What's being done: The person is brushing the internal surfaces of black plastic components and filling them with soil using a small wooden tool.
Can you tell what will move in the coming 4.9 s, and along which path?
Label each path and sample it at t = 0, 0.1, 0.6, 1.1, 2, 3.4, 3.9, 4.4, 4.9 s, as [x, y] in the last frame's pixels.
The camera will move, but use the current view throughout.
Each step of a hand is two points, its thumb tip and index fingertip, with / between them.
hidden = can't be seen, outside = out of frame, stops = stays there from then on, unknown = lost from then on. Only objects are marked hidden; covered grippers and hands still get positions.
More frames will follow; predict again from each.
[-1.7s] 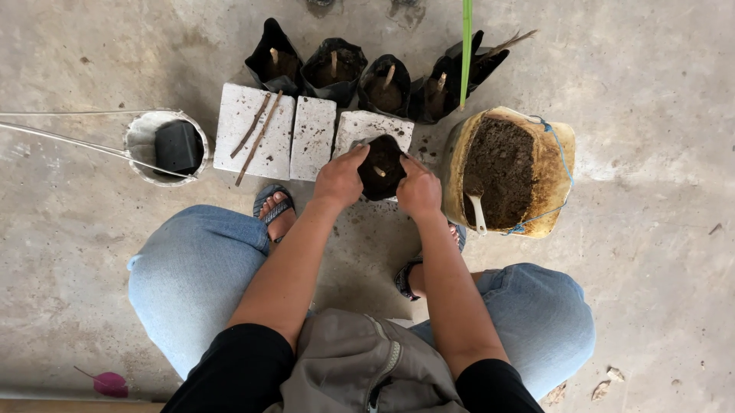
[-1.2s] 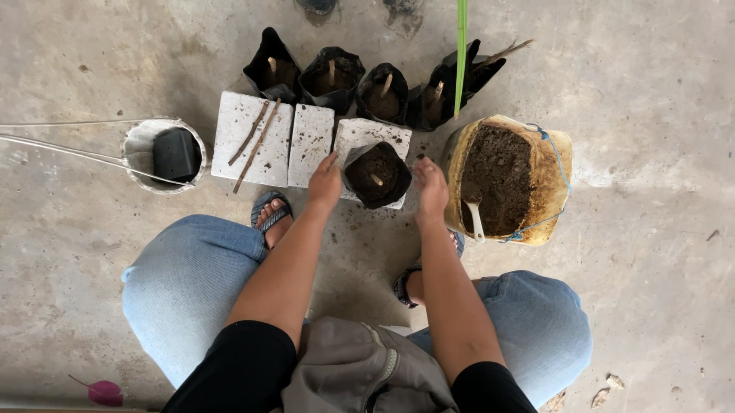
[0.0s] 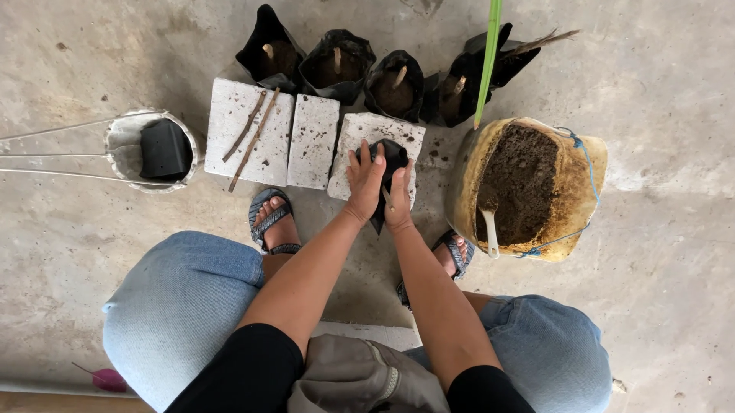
black plastic planting bag with soil and cutting: [388, 172] [388, 171] [382, 184] [382, 179] [382, 184] [378, 181] [378, 179] [378, 188] [376, 181]
small soil scoop with white handle: [489, 220] [489, 220] [489, 220] [489, 220] [489, 220] [489, 220] [484, 226] [495, 216] [534, 215]
left hand: [385, 159]/[378, 140] [386, 160]/[377, 139] [362, 147]/[368, 138] [371, 201]/[368, 153] [361, 192]/[363, 150] [367, 150]/[369, 163] [371, 202]/[365, 198] [356, 204]/[361, 199] [361, 198]/[364, 175]
right hand: [389, 171]/[400, 158] [389, 171]/[404, 158] [426, 167]/[408, 148] [404, 174]/[407, 158] [412, 177]/[407, 165] [412, 163]/[399, 168] [489, 193]/[498, 191] [497, 235]/[500, 228] [526, 241]/[533, 225]

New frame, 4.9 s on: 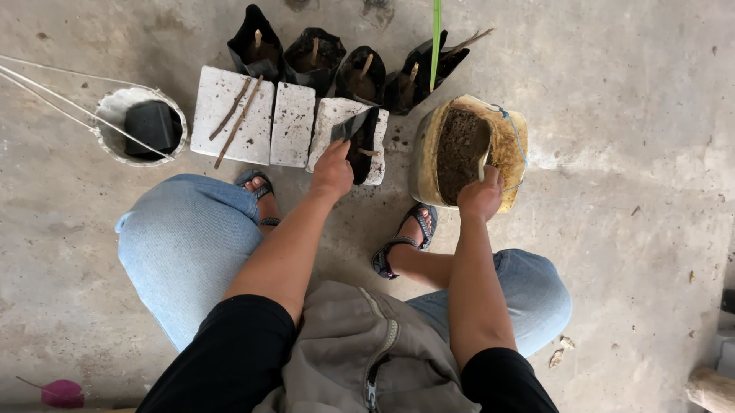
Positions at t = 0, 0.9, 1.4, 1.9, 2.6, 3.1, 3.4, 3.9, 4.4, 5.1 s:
small soil scoop with white handle: [483, 164] [407, 158] [381, 159] [374, 158] [384, 166] [376, 163] [385, 140] [383, 126] [372, 126] [378, 137]
left hand: [345, 160]/[346, 142] [346, 158]/[347, 135] [348, 132]/[330, 129] [361, 127]/[339, 139] [358, 127]/[337, 140] [355, 125]/[338, 137] [338, 121]/[331, 141] stops
right hand: [481, 185]/[484, 171] [413, 171]/[400, 178] [387, 180]/[384, 168] [375, 183]/[375, 168] [383, 190]/[387, 174] [380, 190]/[378, 171] [392, 159]/[389, 148] [395, 140]/[383, 127] [390, 137]/[376, 134] [391, 143]/[379, 141]

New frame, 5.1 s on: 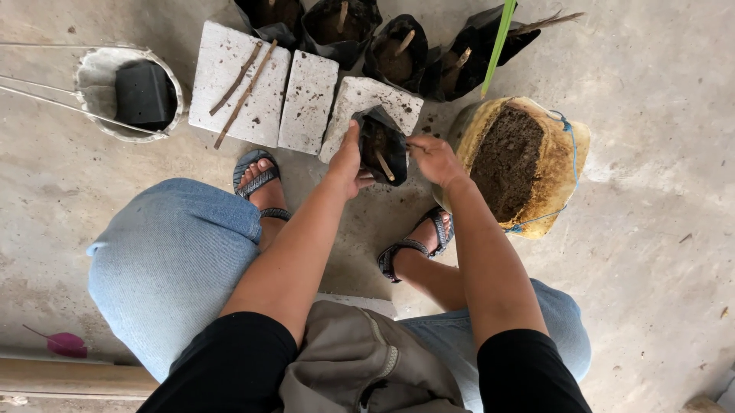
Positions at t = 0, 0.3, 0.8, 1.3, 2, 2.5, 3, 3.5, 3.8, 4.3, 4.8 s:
black plastic planting bag with soil and cutting: [381, 146] [382, 142] [382, 140] [380, 147] [369, 134] [377, 140] [389, 153] [396, 157] [393, 162] [385, 144] [384, 135]
small soil scoop with white handle: [402, 139] [401, 130] [404, 122] [387, 117] [386, 154] [417, 152] [442, 166] [434, 209] [406, 210] [397, 197] [401, 171]
left hand: [357, 116]/[352, 133] [357, 118]/[352, 133] [359, 121]/[351, 132] [359, 119]/[351, 131] [367, 132]/[346, 130] [358, 137]/[344, 139] [390, 197]/[372, 164] [417, 172]/[396, 160] [424, 153]/[397, 139] [383, 171]/[351, 151] [363, 138]/[357, 122]
right hand: [417, 146]/[403, 139] [416, 144]/[403, 136] [419, 135]/[407, 126] [402, 126]/[392, 119] [395, 172]/[387, 154] [417, 169]/[418, 152] [441, 183]/[461, 159] [438, 223]/[438, 207] [421, 212]/[411, 201] [412, 199]/[398, 192] [415, 171]/[403, 173]

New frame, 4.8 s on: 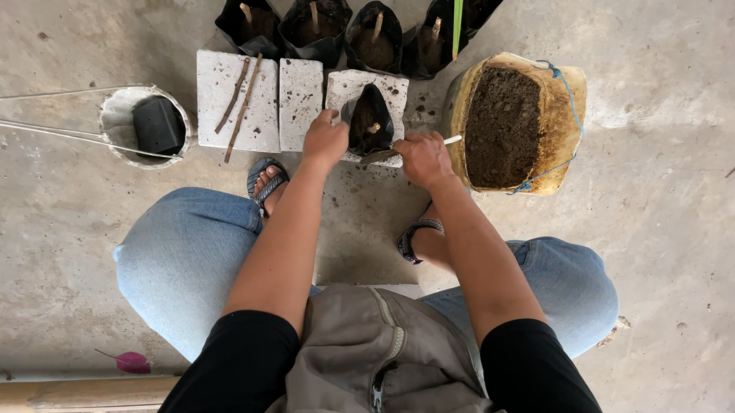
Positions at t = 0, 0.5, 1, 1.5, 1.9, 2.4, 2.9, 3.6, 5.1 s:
black plastic planting bag with soil and cutting: [369, 120] [373, 121] [374, 118] [372, 120] [372, 120] [373, 121] [372, 123] [372, 128] [374, 140]
small soil scoop with white handle: [394, 153] [391, 142] [393, 141] [377, 168] [369, 156] [369, 155] [399, 184] [364, 59] [355, 103]
left hand: [349, 126]/[342, 113] [363, 98]/[351, 96] [364, 101]/[354, 98] [352, 93]/[348, 98] [356, 90]/[351, 97] [356, 83]/[352, 101] [335, 83]/[335, 102] [355, 150]/[361, 160] [341, 134]/[367, 156]
right hand: [407, 150]/[396, 153] [410, 141]/[399, 140] [410, 144]/[404, 142] [391, 181]/[386, 176] [377, 164]/[375, 152] [376, 164]/[379, 154] [406, 190]/[412, 180] [386, 67]/[378, 57] [360, 103]/[370, 105]

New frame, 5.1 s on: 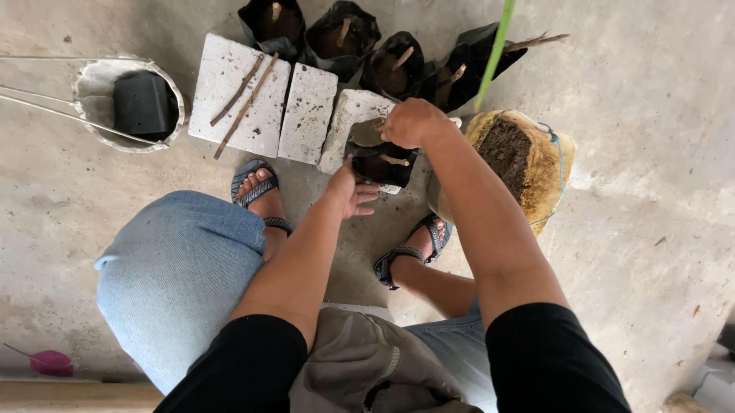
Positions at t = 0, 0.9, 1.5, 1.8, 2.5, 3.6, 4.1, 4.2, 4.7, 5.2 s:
black plastic planting bag with soil and cutting: [382, 164] [388, 154] [383, 151] [389, 152] [392, 150] [394, 153] [391, 158] [391, 158] [388, 154] [386, 143]
small soil scoop with white handle: [381, 131] [407, 175] [404, 177] [505, 167] hidden [474, 205] stops
left hand: [351, 153]/[371, 178] [354, 139]/[353, 142] [357, 146]/[353, 144] [365, 147]/[359, 145] [369, 154]/[373, 138] [366, 154]/[375, 130] [340, 142]/[345, 127] [330, 151]/[334, 138] [353, 184]/[349, 118] [367, 183]/[376, 111]
right hand: [382, 129]/[389, 131] [410, 185]/[404, 177] [406, 183]/[404, 171] [499, 185]/[516, 169] [486, 195]/[494, 194] [416, 175]/[418, 154] [434, 181]/[437, 161] [429, 189]/[435, 170] [378, 198]/[422, 152] [363, 177]/[401, 124]

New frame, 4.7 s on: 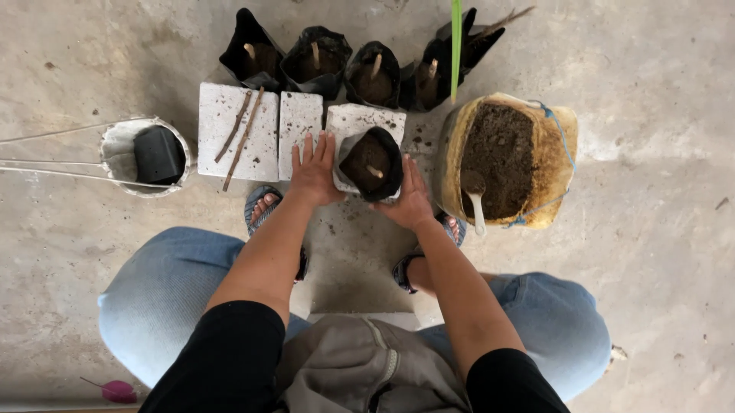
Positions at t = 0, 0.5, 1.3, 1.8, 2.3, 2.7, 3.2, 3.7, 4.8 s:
black plastic planting bag with soil and cutting: [371, 164] [368, 153] [370, 148] [369, 154] [358, 158] [358, 154] [357, 151] [366, 159] [370, 166]
left hand: [346, 197]/[332, 136] [361, 194]/[357, 124] [356, 183]/[369, 130] [367, 190]/[362, 131] [378, 204]/[363, 218] [381, 201]/[367, 203] [386, 206]/[370, 205] [362, 200]/[351, 211] [350, 174]/[357, 167]
right hand: [370, 207]/[406, 156] [352, 189]/[381, 133] [342, 172]/[377, 130] [351, 183]/[379, 133] [356, 202]/[365, 129] [363, 199]/[358, 142] [363, 194]/[359, 144] [386, 177]/[401, 133] [392, 180]/[387, 168]

